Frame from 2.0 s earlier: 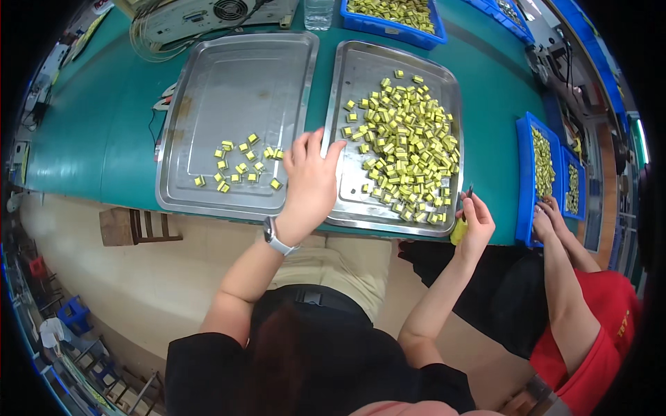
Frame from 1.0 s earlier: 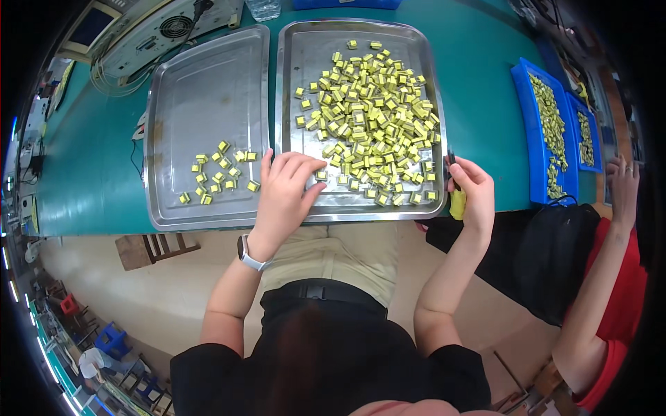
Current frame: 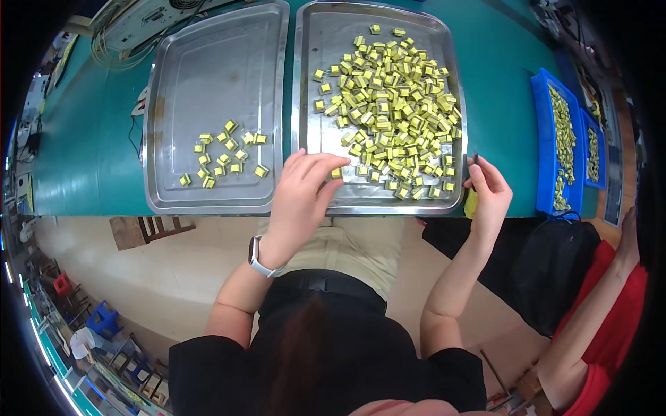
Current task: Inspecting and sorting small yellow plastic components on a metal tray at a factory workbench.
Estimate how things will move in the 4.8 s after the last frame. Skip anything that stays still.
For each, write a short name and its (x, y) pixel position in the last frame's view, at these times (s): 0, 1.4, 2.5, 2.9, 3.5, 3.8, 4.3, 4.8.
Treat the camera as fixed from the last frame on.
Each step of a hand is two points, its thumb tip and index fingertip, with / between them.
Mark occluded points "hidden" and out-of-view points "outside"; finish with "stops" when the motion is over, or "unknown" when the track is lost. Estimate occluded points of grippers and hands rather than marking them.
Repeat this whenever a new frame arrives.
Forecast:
yellow-handled cutters: (472, 190) (351, 180) (355, 191) (394, 184) (451, 104) (443, 110) (401, 194) (385, 202)
small yellow component: (336, 173) (317, 171) (312, 182) hidden hidden hidden (325, 174) (324, 178)
small yellow component: hidden hidden hidden hidden hidden (346, 154) (353, 180) (353, 184)
left hand: (337, 183)/(343, 167) (327, 185)/(323, 170) (314, 177)/(331, 175) (320, 172)/(331, 155) (344, 160)/(350, 139) (344, 163)/(347, 145) (353, 190)/(352, 169) (353, 197)/(356, 172)
right hand: (470, 165)/(470, 156) (351, 188)/(351, 170) (353, 199)/(352, 178) (382, 189)/(389, 167) (451, 107)/(458, 104) (441, 114)/(447, 108) (388, 200)/(396, 179) (372, 210)/(379, 190)

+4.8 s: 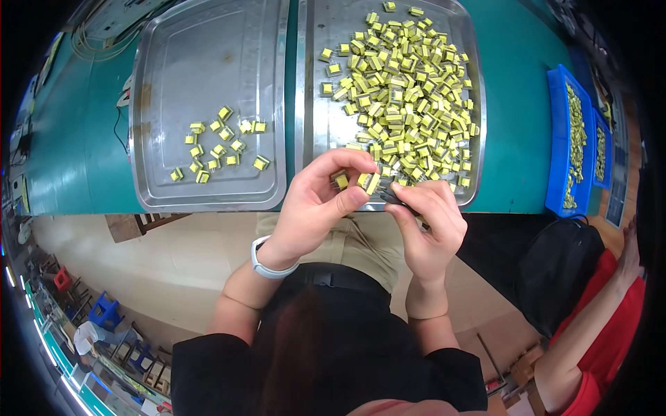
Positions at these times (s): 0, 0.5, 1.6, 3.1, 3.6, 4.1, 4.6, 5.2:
small yellow component: (368, 182) (365, 182) (351, 182) (350, 179) (348, 179) hidden hidden hidden
small yellow component: hidden hidden (353, 149) (372, 177) (370, 177) (360, 186) (343, 177) hidden
left hand: (369, 197)/(372, 168) (367, 197)/(370, 170) (338, 166)/(366, 173) (366, 187)/(365, 163) (366, 187)/(366, 167) (345, 171)/(368, 190) (328, 154)/(362, 182) (363, 146)/(353, 133)

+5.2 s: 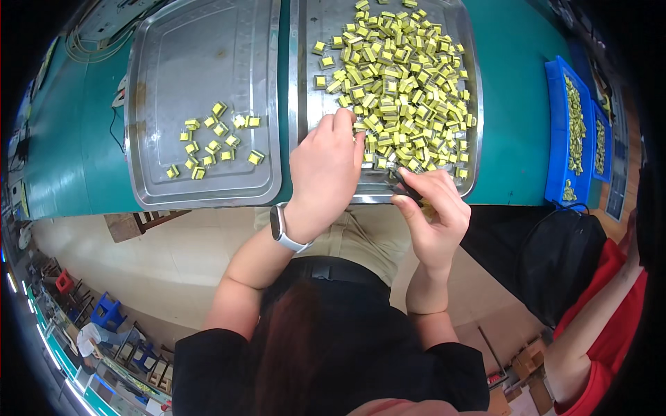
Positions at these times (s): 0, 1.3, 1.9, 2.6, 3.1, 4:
yellow-handled cutters: (408, 189) (388, 183) (390, 183) (398, 192) (384, 199) (399, 193)
small yellow component: (359, 127) (366, 171) (366, 173) (347, 178) (345, 190) (312, 153)
left hand: (358, 138)/(348, 125) (357, 180)/(372, 162) (358, 179)/(373, 163) (338, 155)/(367, 158) (343, 160)/(351, 180) (310, 139)/(338, 149)
right hand: (393, 197)/(403, 172) (392, 195)/(397, 175) (395, 194)/(398, 176) (383, 201)/(393, 174) (374, 210)/(379, 183) (387, 205)/(394, 177)

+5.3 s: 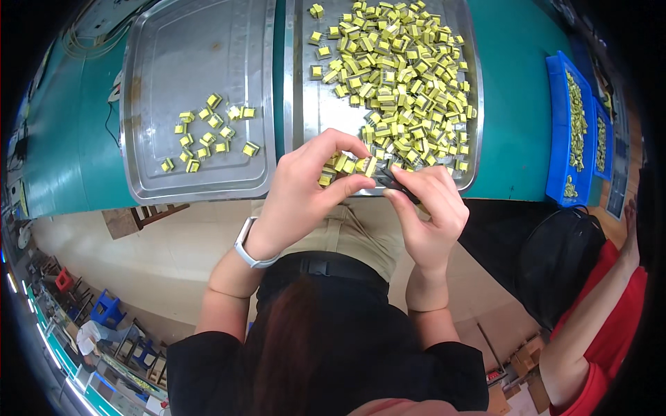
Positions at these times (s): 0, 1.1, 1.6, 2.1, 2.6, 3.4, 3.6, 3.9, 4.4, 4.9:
yellow-handled cutters: (396, 184) (384, 191) (384, 191) (421, 187) (414, 188) (397, 187) (396, 188) (396, 188) (390, 190) (389, 190)
small yellow component: (366, 165) (354, 181) (354, 184) hidden hidden hidden hidden hidden hidden hidden
small yellow component: hidden (364, 149) (364, 149) (364, 149) (368, 153) (366, 174) (365, 173) (354, 173) (358, 181) (359, 183)
left hand: (366, 182)/(358, 155) (343, 157)/(361, 175) (344, 159)/(361, 177) (257, 123)/(242, 112) (366, 164)/(364, 139) (361, 188)/(370, 160) (365, 184)/(371, 158) (347, 168)/(376, 163) (353, 171)/(381, 171) (353, 171)/(380, 170)
right hand: (388, 192)/(396, 169) (380, 201)/(386, 181) (380, 200)/(386, 181) (404, 192)/(416, 171) (399, 193)/(412, 171) (388, 197)/(397, 174) (388, 197)/(395, 173) (389, 197)/(396, 174) (385, 199)/(391, 177) (386, 199)/(391, 177)

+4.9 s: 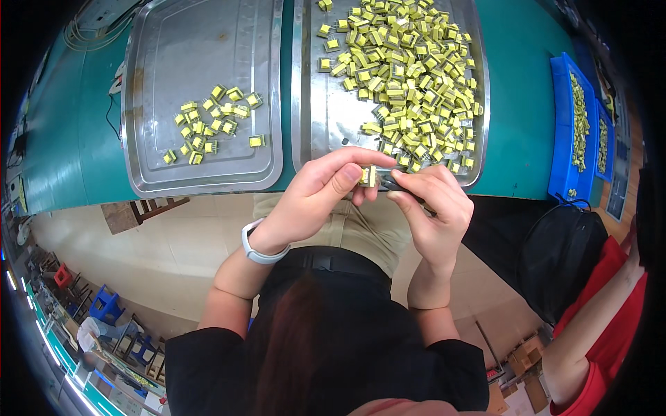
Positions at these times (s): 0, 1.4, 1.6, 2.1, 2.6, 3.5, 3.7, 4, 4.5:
yellow-handled cutters: (396, 184) (422, 182) (421, 181) (410, 182) (409, 182) (408, 179) (422, 177) stops
small yellow component: (368, 176) hidden (344, 146) hidden hidden (350, 161) hidden hidden hidden
small yellow component: (371, 129) (372, 133) (375, 140) (384, 162) (382, 167) (378, 159) (346, 145) hidden hidden
left hand: (362, 164)/(388, 164) (371, 142)/(367, 125) (374, 145)/(373, 136) (374, 152)/(389, 155) (372, 154)/(389, 160) (382, 172)/(374, 149) (373, 156)/(372, 138) (385, 165)/(379, 148) (388, 165)/(379, 150)
right hand: (392, 194)/(399, 171) (405, 186)/(418, 163) (405, 187)/(417, 163) (400, 191)/(410, 170) (402, 189)/(410, 170) (399, 186)/(408, 165) (407, 183)/(420, 160) (412, 184)/(425, 160) (412, 187)/(426, 163)

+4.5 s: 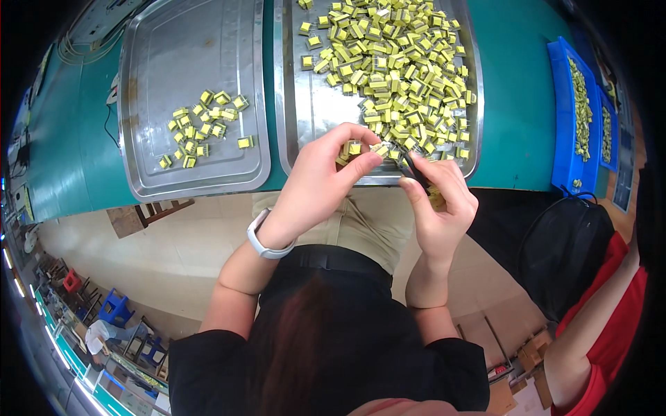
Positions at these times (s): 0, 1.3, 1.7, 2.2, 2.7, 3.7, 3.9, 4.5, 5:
yellow-handled cutters: (413, 173) (389, 182) (385, 183) (380, 182) (415, 171) (402, 177) stops
small yellow component: (380, 151) (351, 168) (350, 171) (347, 175) hidden hidden hidden hidden hidden
small yellow component: hidden hidden hidden hidden hidden (350, 141) (357, 150) (365, 157) (365, 161)
left hand: (376, 159)/(367, 144) (337, 137)/(353, 157) (340, 138)/(356, 163) (340, 140)/(352, 166) (266, 100)/(261, 77) (341, 153)/(350, 126) (347, 161)/(356, 136) (353, 168)/(357, 150) (352, 168)/(356, 153)
right hand: (402, 181)/(414, 155) (380, 190)/(387, 165) (379, 191)/(384, 168) (378, 192)/(382, 169) (401, 181)/(412, 154) (387, 185)/(397, 158) (386, 186)/(396, 159) stops

